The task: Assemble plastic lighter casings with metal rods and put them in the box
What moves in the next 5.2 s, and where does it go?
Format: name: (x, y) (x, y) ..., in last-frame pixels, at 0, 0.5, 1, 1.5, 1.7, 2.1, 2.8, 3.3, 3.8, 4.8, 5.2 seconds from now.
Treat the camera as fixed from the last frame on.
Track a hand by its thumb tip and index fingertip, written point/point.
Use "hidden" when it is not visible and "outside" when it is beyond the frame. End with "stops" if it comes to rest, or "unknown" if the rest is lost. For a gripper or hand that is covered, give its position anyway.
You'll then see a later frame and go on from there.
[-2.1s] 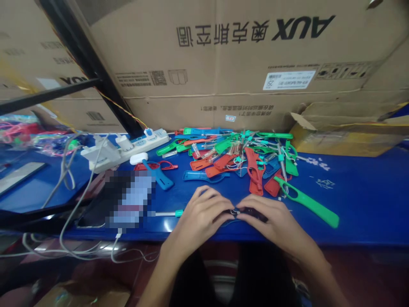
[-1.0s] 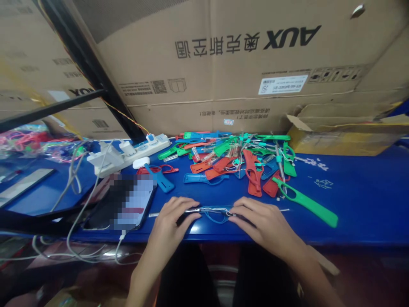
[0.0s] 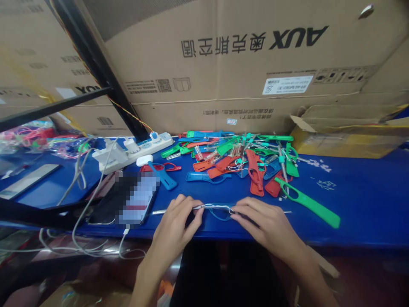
metal nozzle tube with teal collar and wires: (198, 207) (202, 206) (208, 204) (209, 207) (209, 209) (201, 207) (204, 206) (168, 212) (168, 210) (166, 216) (164, 220)
thin metal rod: (287, 212) (285, 210) (285, 208) (284, 207) (284, 207) (285, 206) (294, 220) (289, 215) stops
left hand: (201, 212)/(204, 210) (208, 208)/(210, 207) (211, 208)/(217, 203) (208, 212)/(218, 206) (209, 210)/(217, 206) (208, 210)/(213, 200) (209, 211)/(213, 203) (218, 212)/(221, 201) (217, 211)/(218, 202) (216, 210)/(220, 210) (217, 209)/(219, 209)
right hand: (236, 217)/(232, 215) (236, 218)/(232, 216) (236, 218)/(231, 216) (236, 217)/(232, 216) (238, 217)/(234, 217) (237, 214)/(231, 209) (242, 220)/(236, 215) (234, 218)/(236, 217) (235, 218)/(225, 205) (233, 218)/(227, 206) (233, 222)/(227, 213)

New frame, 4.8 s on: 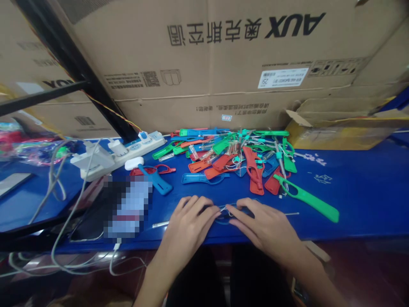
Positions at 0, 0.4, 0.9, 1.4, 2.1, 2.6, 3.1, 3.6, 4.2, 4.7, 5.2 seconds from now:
metal nozzle tube with teal collar and wires: (162, 224) (160, 229) (160, 226) (163, 227) (162, 232) (161, 233) (165, 230) (167, 227) (161, 229) (195, 218) (223, 209)
left hand: (216, 213)/(220, 213) (217, 212)/(219, 211) (222, 209)/(216, 212) (220, 207)/(217, 212) (216, 218)/(222, 214) (216, 215)/(220, 215) (214, 211)/(213, 217) (220, 211)/(224, 212) (218, 225)/(220, 215) (217, 214)/(218, 214) (219, 220)/(219, 225)
right hand: (235, 221)/(227, 208) (235, 225)/(227, 214) (235, 223)/(230, 212) (233, 225)/(229, 210) (232, 226)/(229, 210) (231, 225)/(228, 209) (233, 223)/(229, 209) (230, 225)/(229, 211) (232, 225)/(229, 211) (234, 224)/(230, 212) (235, 222)/(237, 219)

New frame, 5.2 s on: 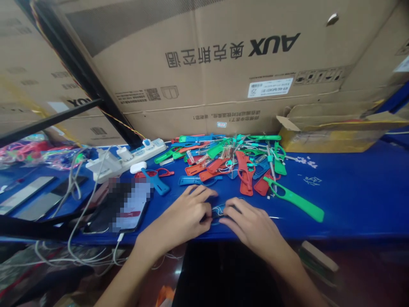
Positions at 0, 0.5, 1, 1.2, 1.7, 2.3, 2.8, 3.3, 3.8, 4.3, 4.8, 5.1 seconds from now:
blue lighter casing half: (217, 215) (215, 216) (216, 214) (218, 212) (218, 211) (222, 208) (227, 209) (230, 201) (222, 201) (222, 201) (222, 201) (219, 202)
metal nozzle tube with teal collar and wires: (216, 210) (151, 229) (152, 227) (156, 225) (161, 221) (164, 219) (165, 219) (164, 214) (185, 204) stops
thin metal rod: (275, 217) (275, 218) (275, 220) (275, 218) (277, 220) (278, 220) (248, 212) (279, 189) hidden hidden hidden hidden
teal plastic trigger: hidden hidden hidden hidden hidden hidden hidden hidden hidden hidden (222, 166) (213, 170)
left hand: (210, 219)/(209, 223) (204, 218)/(208, 221) (211, 222)/(209, 217) (215, 223)/(212, 224) (216, 207)/(210, 197) (212, 201)/(213, 204) (216, 204)/(216, 205) (224, 209)/(218, 197) (205, 143)/(203, 145) (216, 155)/(206, 167) (220, 168)/(220, 174) (209, 170)/(209, 172)
right hand: (222, 220)/(226, 218) (222, 218)/(226, 218) (223, 218)/(226, 218) (223, 217)/(227, 217) (224, 216)/(226, 215) (229, 214)/(227, 214) (242, 213)/(237, 213) (280, 190)/(281, 184) (249, 134)/(249, 134) (253, 159)/(254, 161) (229, 169)/(223, 164) (224, 206)/(226, 193)

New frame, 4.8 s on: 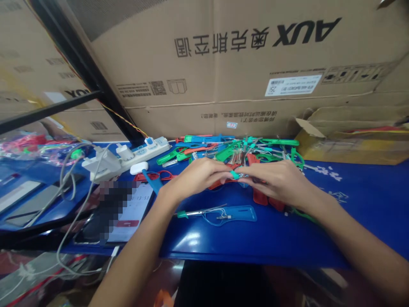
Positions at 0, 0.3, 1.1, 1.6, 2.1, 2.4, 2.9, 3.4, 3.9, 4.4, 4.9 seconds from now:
blue lighter casing half: (233, 214) (228, 215) (226, 203) (226, 203) (227, 204) (226, 203) (227, 202) (228, 199) (228, 200) stops
teal plastic trigger: (235, 175) (223, 177) (219, 202) (221, 202) (223, 203) (222, 202) (224, 201) stops
left hand: (233, 177)/(231, 183) (218, 177)/(217, 179) (213, 203)/(213, 199) (216, 202)/(214, 202) (218, 205)/(217, 204) (216, 201)/(215, 202) (220, 202)/(217, 201) (220, 194)/(220, 198) (221, 193)/(218, 196) (222, 200)/(218, 197) (221, 197)/(217, 198)
right hand: (244, 179)/(235, 172) (236, 222)/(237, 205) (231, 202)/(237, 198) (229, 202)/(236, 198) (230, 204)/(240, 201) (231, 204)/(239, 201) (232, 202)/(240, 200) (233, 201)/(238, 198) (233, 200)/(239, 198) (235, 204)/(238, 198) (231, 207)/(235, 200)

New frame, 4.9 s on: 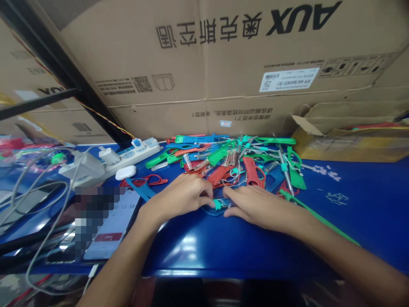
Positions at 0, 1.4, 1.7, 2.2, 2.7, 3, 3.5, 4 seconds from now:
blue lighter casing half: (220, 209) (220, 209) (220, 209) (219, 209) (216, 209) (212, 206) (227, 201) (227, 201)
left hand: (213, 202)/(210, 204) (215, 205)/(210, 205) (213, 206)/(210, 207) (212, 202)/(210, 202) (211, 202)/(211, 199) (205, 181)/(204, 178) (208, 186)/(207, 190) (216, 191)/(215, 191)
right hand: (225, 213)/(229, 206) (225, 206)/(226, 204) (225, 207)/(227, 204) (222, 203)/(226, 201) (217, 202)/(226, 197) (216, 200)/(224, 196) (313, 150)/(317, 157) (270, 165)/(278, 170)

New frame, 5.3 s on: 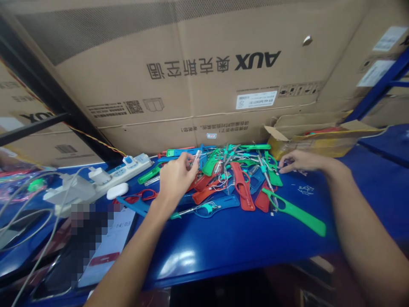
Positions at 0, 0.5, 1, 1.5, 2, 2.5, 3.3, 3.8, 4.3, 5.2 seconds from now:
clear lighter fuel tank: (194, 162) (195, 164) (198, 165) (214, 167) (218, 171) (220, 170) (212, 167) (215, 170) (218, 172) (222, 171)
small white plastic ring: hidden hidden (276, 168) (244, 167) (225, 176) (226, 170) (216, 266) (213, 264) (228, 178) (227, 172)
left hand: (197, 160)/(193, 161) (197, 162)/(194, 164) (203, 165)/(199, 166) (217, 164)/(214, 172) (218, 162)/(224, 164) (220, 165)/(223, 158) (209, 158)/(212, 154) (211, 159)/(216, 157) (217, 163)/(222, 160) (223, 169)/(224, 161)
right hand: (278, 166)/(284, 168) (258, 165)/(262, 168) (273, 169)/(278, 170) (246, 163)/(253, 166) (226, 176)/(226, 178) (229, 170)/(228, 171) (229, 248)/(221, 235) (213, 272)/(218, 271) (228, 179)/(232, 182) (228, 171)/(230, 174)

